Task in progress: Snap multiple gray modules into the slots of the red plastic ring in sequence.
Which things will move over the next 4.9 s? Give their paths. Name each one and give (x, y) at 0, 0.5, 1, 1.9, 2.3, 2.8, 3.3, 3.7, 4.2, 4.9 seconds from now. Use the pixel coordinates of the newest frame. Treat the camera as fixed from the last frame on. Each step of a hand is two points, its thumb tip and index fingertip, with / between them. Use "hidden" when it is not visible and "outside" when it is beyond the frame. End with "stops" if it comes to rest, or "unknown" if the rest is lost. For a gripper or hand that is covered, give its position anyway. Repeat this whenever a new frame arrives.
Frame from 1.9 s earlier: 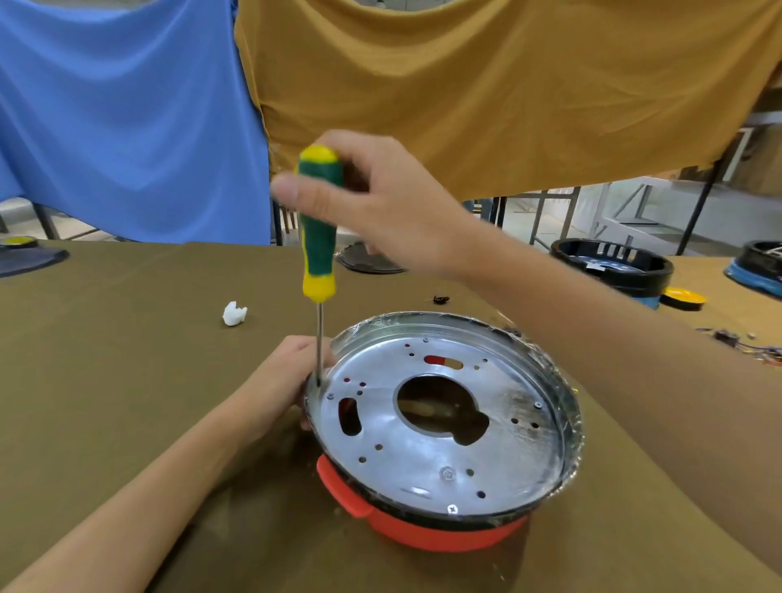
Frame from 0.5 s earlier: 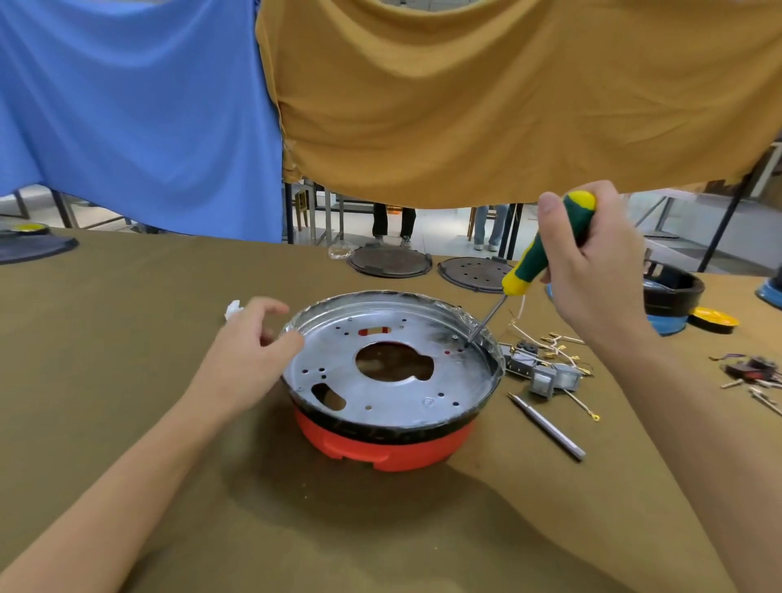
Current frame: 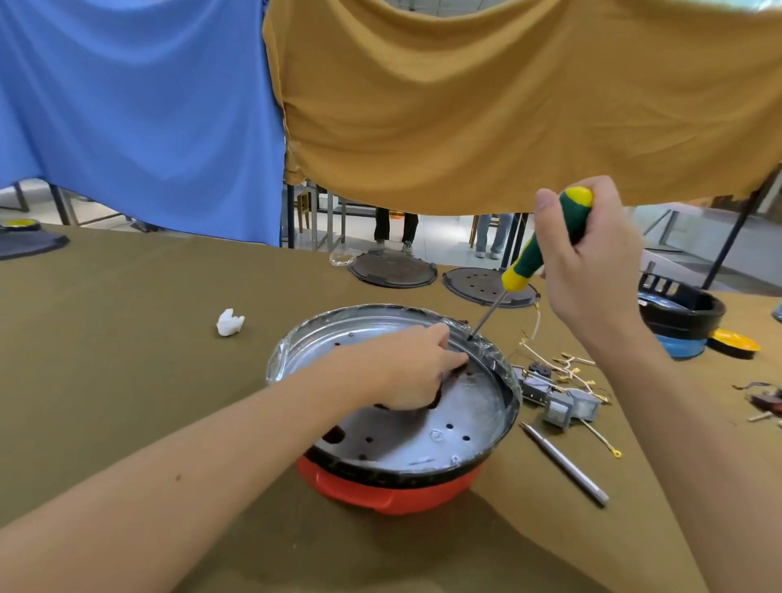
red plastic ring with metal plate: (393, 403) (393, 403) (394, 404) (394, 403) (330, 346) (315, 356) (341, 396) stops
green and yellow screwdriver: (528, 259) (516, 263) (516, 266) (498, 292) (491, 265) (468, 270) (473, 253) (463, 269) (458, 274) (413, 254)
left hand: (440, 367)/(467, 349) (443, 367)/(454, 358) (481, 438)/(444, 420) (409, 456)/(385, 418) (404, 377)/(339, 378) (394, 369)/(331, 372) (379, 436)/(317, 399) (382, 443)/(317, 398) (381, 445)/(317, 400) (381, 445)/(319, 405)
right hand: (545, 189)/(557, 215) (518, 192)/(533, 217) (523, 187)/(536, 218) (496, 185)/(503, 223) (506, 170)/(506, 201) (489, 179)/(504, 206) (500, 173)/(509, 197) (480, 205)/(493, 221) (474, 217)/(487, 229) (407, 175)/(434, 198)

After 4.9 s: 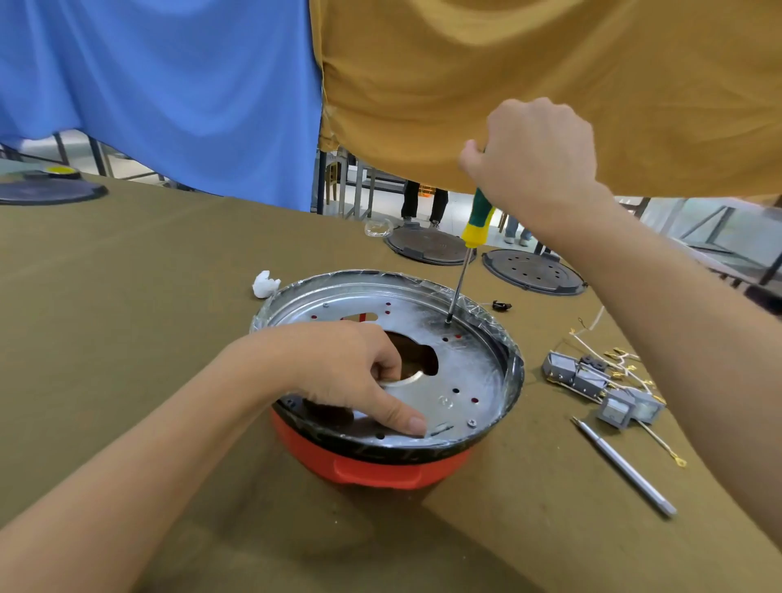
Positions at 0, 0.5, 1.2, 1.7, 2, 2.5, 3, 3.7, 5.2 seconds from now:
red plastic ring with metal plate: (386, 374) (386, 374) (381, 373) (393, 387) (388, 379) (437, 255) (467, 303) (435, 339) hidden
green and yellow screwdriver: (478, 224) (475, 219) (599, 185) (566, 408) (589, 408) (605, 419) (655, 478) hidden hidden
left hand: (431, 427)/(363, 378) (429, 430)/(360, 380) (430, 430)/(366, 384) (458, 472)/(425, 413) (440, 486)/(388, 448) (290, 194)/(329, 226) (334, 268)/(387, 265) (313, 313)/(327, 316) unknown
right hand: (477, 134)/(507, 162) (480, 146)/(508, 160) (616, 164)/(655, 170) (564, 423)/(558, 406) (601, 418)/(592, 408) (605, 406)/(618, 395) (556, 352)/(570, 295) (572, 361)/(583, 326) unknown

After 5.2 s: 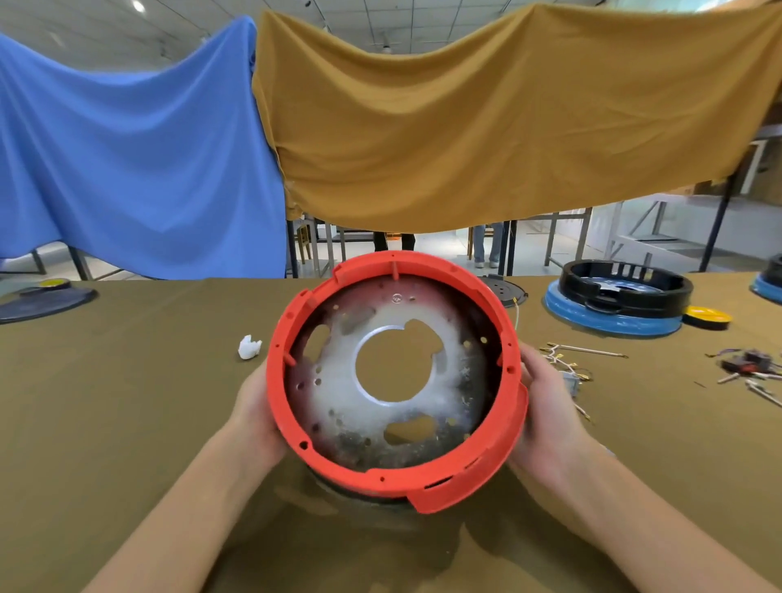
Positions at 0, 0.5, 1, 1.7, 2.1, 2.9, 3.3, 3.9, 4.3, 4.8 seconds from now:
red plastic ring with metal plate: hidden (418, 395) (393, 401) (359, 360) (374, 381) (395, 429) (393, 426) (412, 417) stops
green and yellow screwdriver: hidden hidden hidden (522, 391) (566, 353) (709, 336) (650, 401) (645, 415) stops
gray switch module: (503, 366) (503, 366) (503, 366) (503, 366) (503, 366) (503, 366) (503, 366) (503, 366) (500, 357) (540, 328)

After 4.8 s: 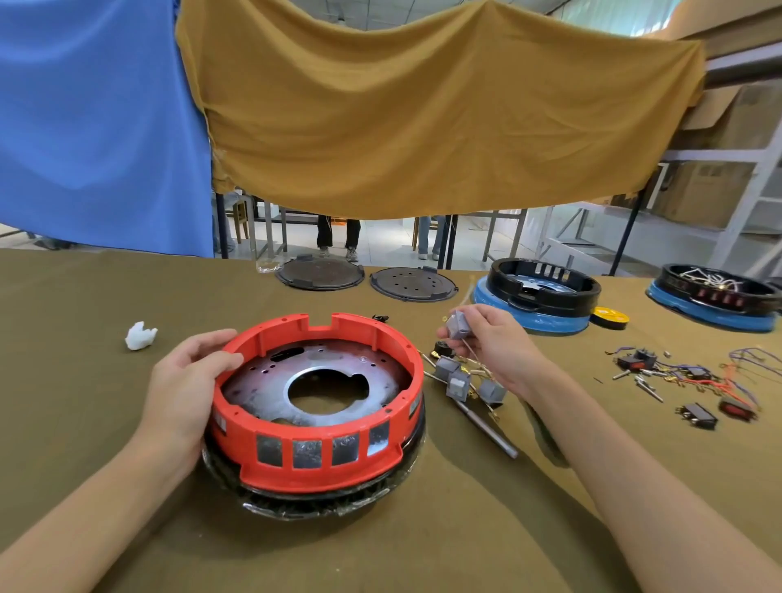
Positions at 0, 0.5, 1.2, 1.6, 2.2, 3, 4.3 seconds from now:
red plastic ring with metal plate: (316, 413) (313, 414) (314, 414) (314, 410) (298, 390) (294, 392) (314, 394)
gray switch module: (459, 324) (482, 370) (481, 313) (460, 327) (380, 398) (347, 417) (343, 426)
left hand: (238, 359)/(242, 334) (238, 361)/(245, 335) (238, 362)/(244, 336) (222, 387)/(257, 342) (330, 412)/(316, 407) (348, 411)/(326, 404) (335, 424)/(325, 404)
right hand: (466, 308)/(447, 316) (473, 321)/(456, 329) (487, 296)/(456, 306) (452, 302)/(429, 325) (388, 395)/(379, 379) (355, 410)/(358, 399) (364, 405)/(359, 381)

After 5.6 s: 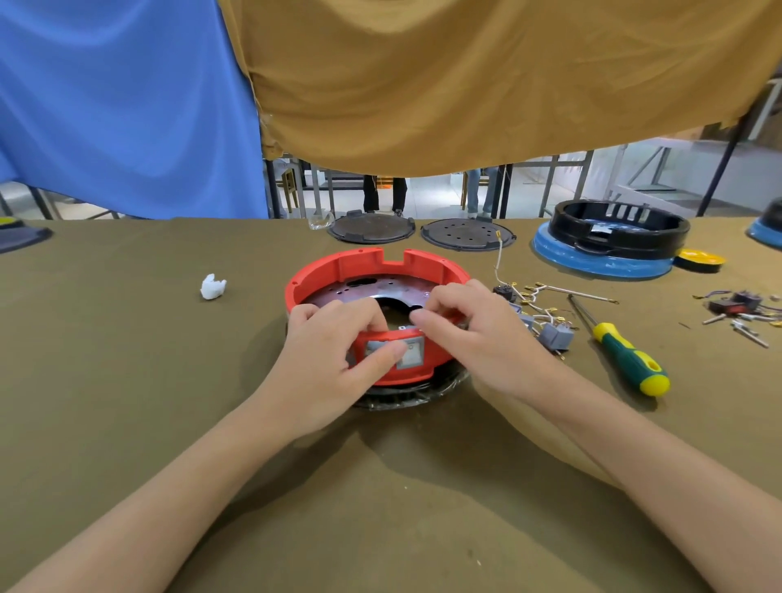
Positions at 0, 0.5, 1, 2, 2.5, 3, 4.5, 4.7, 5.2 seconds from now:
red plastic ring with metal plate: (379, 326) (383, 327) (385, 327) (370, 322) (360, 321) (360, 321) (366, 329) stops
gray switch module: (411, 352) (408, 350) (433, 341) stops
gray switch module: hidden (523, 328) (507, 314) (476, 288) (417, 320) (402, 312) (418, 355) stops
left hand: (400, 341)/(381, 348) (402, 355)/(378, 351) (391, 351)/(384, 343) (373, 341)/(372, 333) (429, 340)/(411, 297) (399, 312)/(394, 306) (377, 339)/(390, 328) (392, 347)/(394, 331) (410, 354)/(396, 335)
right hand: (416, 315)/(425, 335) (406, 360)/(417, 335) (450, 298)/(439, 296) (487, 286)/(458, 266) (422, 339)/(432, 303) (412, 330)/(407, 286) (424, 354)/(414, 337) (414, 355)/(410, 337) (417, 348)/(424, 342)

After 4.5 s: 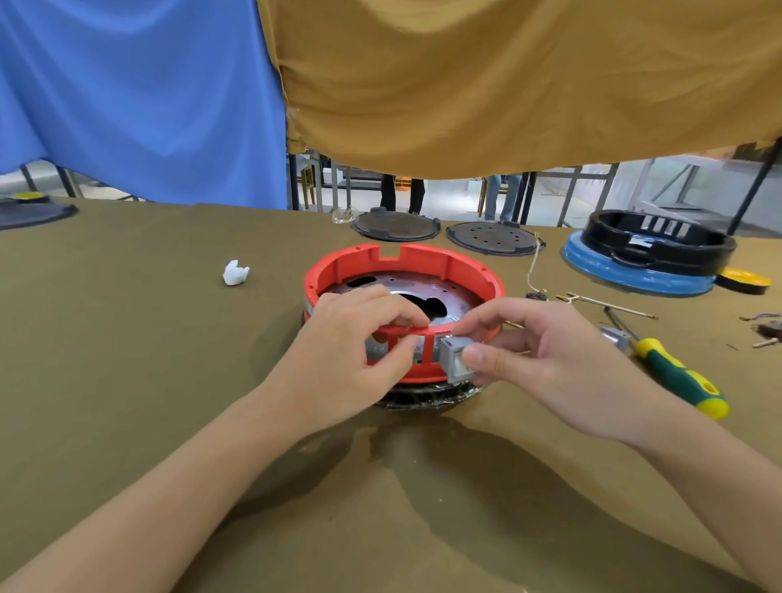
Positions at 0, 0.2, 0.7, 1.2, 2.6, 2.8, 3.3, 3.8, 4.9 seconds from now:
red plastic ring with metal plate: (403, 325) (404, 324) (407, 324) (408, 324) (411, 324) (416, 327) (420, 327) (421, 326) (424, 317)
gray switch module: (457, 357) (451, 357) (454, 354) (451, 355) (442, 352) (445, 355) (437, 354) (438, 356) hidden
gray switch module: (616, 341) (616, 341) (616, 341) (616, 341) (616, 341) (616, 341) (616, 341) hidden (464, 303)
left hand: (415, 337)/(428, 326) (431, 347)/(433, 330) (453, 354)/(436, 334) (452, 337)/(438, 334) (435, 342)/(412, 343) (435, 353)/(415, 346) (432, 346)/(408, 346) (423, 352)/(417, 341) (457, 331)/(444, 290)
right hand: (465, 356)/(454, 337) (454, 357)/(450, 337) (456, 350)/(465, 344) (456, 338)/(445, 318) (452, 334)/(445, 319) (456, 342)/(446, 321) (445, 352)/(444, 327) (574, 277)/(563, 267) (475, 315)/(452, 295)

